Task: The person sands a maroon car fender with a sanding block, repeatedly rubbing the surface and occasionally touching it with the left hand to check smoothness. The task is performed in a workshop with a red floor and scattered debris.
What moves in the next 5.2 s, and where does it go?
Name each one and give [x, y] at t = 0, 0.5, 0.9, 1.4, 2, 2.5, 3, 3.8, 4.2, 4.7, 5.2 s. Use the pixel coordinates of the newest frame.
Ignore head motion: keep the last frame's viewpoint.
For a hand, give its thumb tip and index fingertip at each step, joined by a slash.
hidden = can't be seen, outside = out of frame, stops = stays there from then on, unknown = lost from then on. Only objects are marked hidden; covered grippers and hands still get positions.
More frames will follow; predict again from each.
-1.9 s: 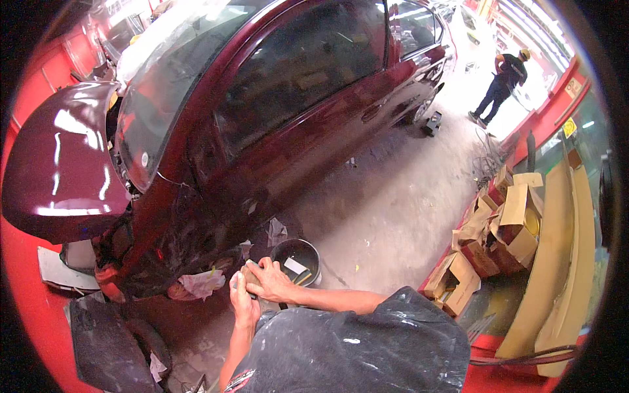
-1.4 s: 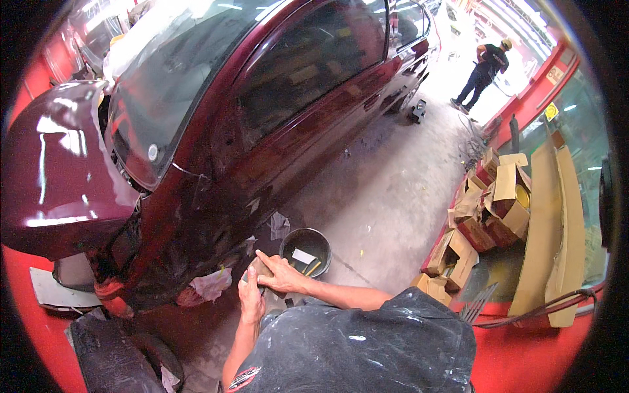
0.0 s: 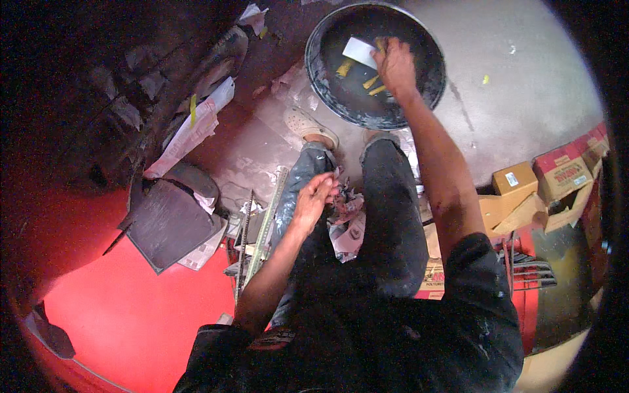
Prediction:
wooden sanding block wrapped in sandpaper: [382, 51] [380, 57] [435, 104] [200, 273] hidden [45, 333] [43, 333] hidden hidden [47, 335] hidden
left hand: [329, 178]/[333, 175] [309, 195]/[313, 189] [289, 217]/[286, 204] [216, 241]/[214, 225] [85, 346]/[75, 328] [78, 347]/[77, 329] [79, 346]/[80, 327] [84, 344]/[86, 327] stops
right hand: [373, 53]/[388, 41] [385, 60]/[393, 58] [428, 119]/[434, 106] [190, 296]/[179, 226] unknown

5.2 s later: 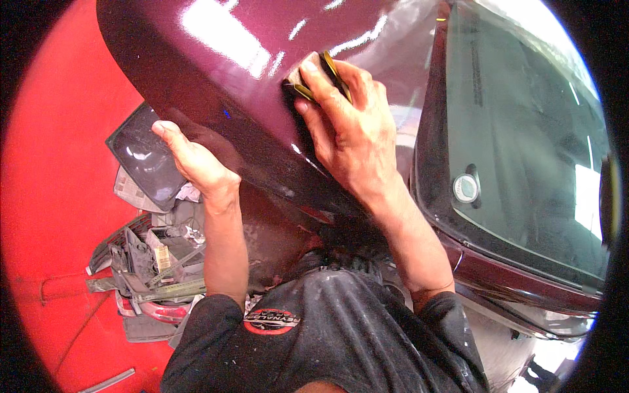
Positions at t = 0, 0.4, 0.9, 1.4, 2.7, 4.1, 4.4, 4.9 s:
wooden sanding block wrapped in sandpaper: [316, 81] [322, 81] [329, 90] [312, 112] [391, 143] [323, 114] [321, 114] [341, 135]
left hand: [156, 128]/[165, 116] [161, 124]/[172, 114] [184, 121]/[212, 116] [187, 123]/[210, 114] [372, 216]/[368, 156] [253, 94]/[242, 46] [253, 96]/[243, 50] [249, 95]/[240, 51]
right hand: [308, 107]/[307, 65] [315, 99]/[323, 59] [319, 107]/[339, 72] [300, 129]/[319, 93] [383, 168]/[399, 132] [321, 144]/[317, 102] [319, 147]/[317, 104] [348, 163]/[330, 132]

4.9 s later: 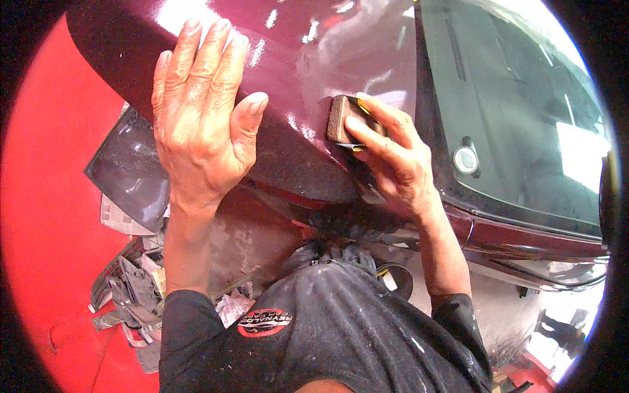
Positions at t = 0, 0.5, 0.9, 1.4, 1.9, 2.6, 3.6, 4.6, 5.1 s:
wooden sanding block wrapped in sandpaper: [352, 122] [327, 66] [312, 60] [391, 67] [398, 103] [320, 62] [331, 91] [396, 97] [406, 123]
left hand: [260, 87]/[240, 40] [258, 83]/[242, 37] [250, 86]/[233, 41] [300, 105]/[261, 34] [382, 176]/[355, 104] [303, 230]/[290, 212] [261, 262]/[260, 265] [223, 159]/[188, 119] [372, 157]/[339, 81]
right hand: [359, 150]/[343, 119] [334, 100]/[321, 62] [318, 99]/[311, 54] [384, 81]/[393, 52] [394, 120]/[399, 91] [334, 102]/[319, 64] [328, 101]/[327, 63] [392, 99]/[400, 73] [400, 138]/[408, 107]

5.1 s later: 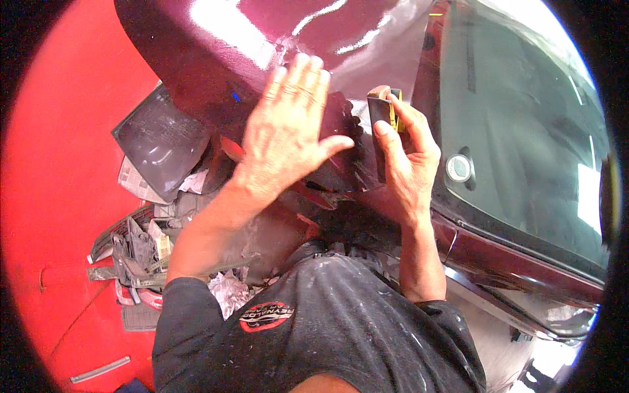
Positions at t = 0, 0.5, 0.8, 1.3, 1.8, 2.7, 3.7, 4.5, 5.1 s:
wooden sanding block wrapped in sandpaper: [384, 113] [332, 79] [337, 98] [311, 59] [302, 62] [312, 54] [341, 78] [300, 53] [308, 53]
left hand: [349, 143]/[321, 71] [275, 86]/[254, 34] [240, 62]/[218, 26] [243, 61]/[219, 25] unknown
right hand: [378, 127]/[388, 99] [338, 109]/[327, 72] [348, 121]/[328, 93] [321, 86]/[299, 53] [315, 92]/[296, 57] [315, 73]/[318, 38] [337, 94]/[343, 58] [294, 74]/[305, 43] [299, 67]/[315, 46]

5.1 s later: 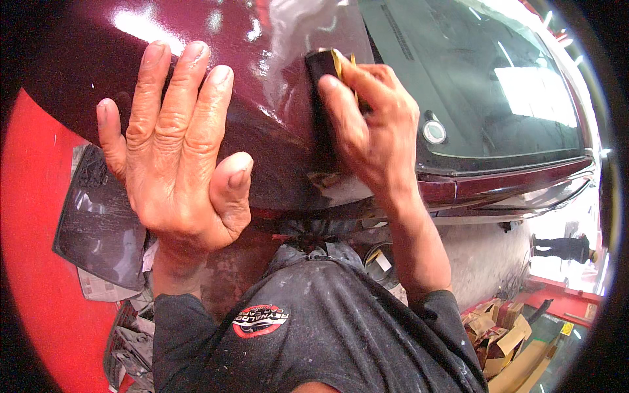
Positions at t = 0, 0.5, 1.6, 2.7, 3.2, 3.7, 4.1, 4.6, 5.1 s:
wooden sanding block wrapped in sandpaper: [330, 75] [319, 94] [335, 72] [375, 97] [347, 111] [338, 117] [330, 105] [313, 64] [349, 82]
left hand: [232, 149]/[211, 72] [236, 146]/[217, 70] [237, 143]/[217, 69] [367, 170]/[334, 109] [249, 95]/[201, 37] [251, 103]/[197, 40] [253, 105]/[196, 40] [249, 106]/[196, 40] [238, 105]/[193, 44]
right hand: [326, 93]/[333, 64] [318, 104]/[324, 73] [330, 86]/[337, 62] [377, 109]/[375, 80] [351, 136]/[345, 108] [340, 141]/[331, 110] [330, 133]/[321, 97] [315, 103]/[311, 56] [350, 106]/[347, 73]

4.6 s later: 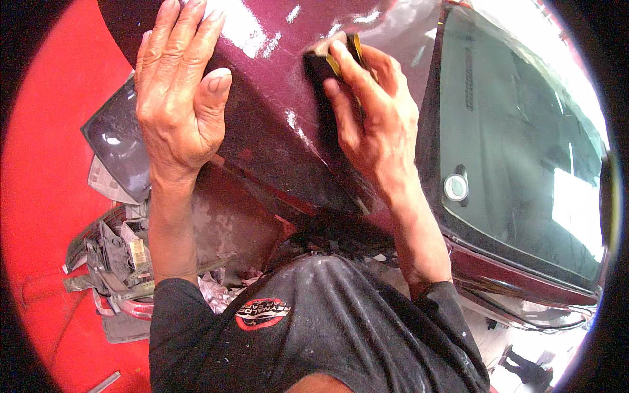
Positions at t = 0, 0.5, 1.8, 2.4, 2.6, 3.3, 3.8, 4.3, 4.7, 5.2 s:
wooden sanding block wrapped in sandpaper: [333, 59] [374, 92] [326, 81] [321, 90] [347, 58] [399, 127] [362, 119] [314, 122] [311, 124] [343, 76]
left hand: [222, 68]/[220, 9] [221, 66]/[219, 12] [228, 68]/[220, 10] [230, 68]/[227, 11] [251, 73]/[240, 17] [356, 173]/[351, 104] [265, 92]/[249, 34] [197, 155]/[229, 78] [197, 147]/[234, 75] [199, 148]/[237, 78]
right hand: [326, 97]/[331, 50] [368, 117]/[373, 82] [327, 113]/[323, 68] [320, 114]/[319, 71] [353, 73]/[359, 42] [401, 122]/[403, 100] [354, 140]/[368, 106] [300, 156]/[316, 106] [297, 150]/[314, 101] [327, 98]/[346, 65]

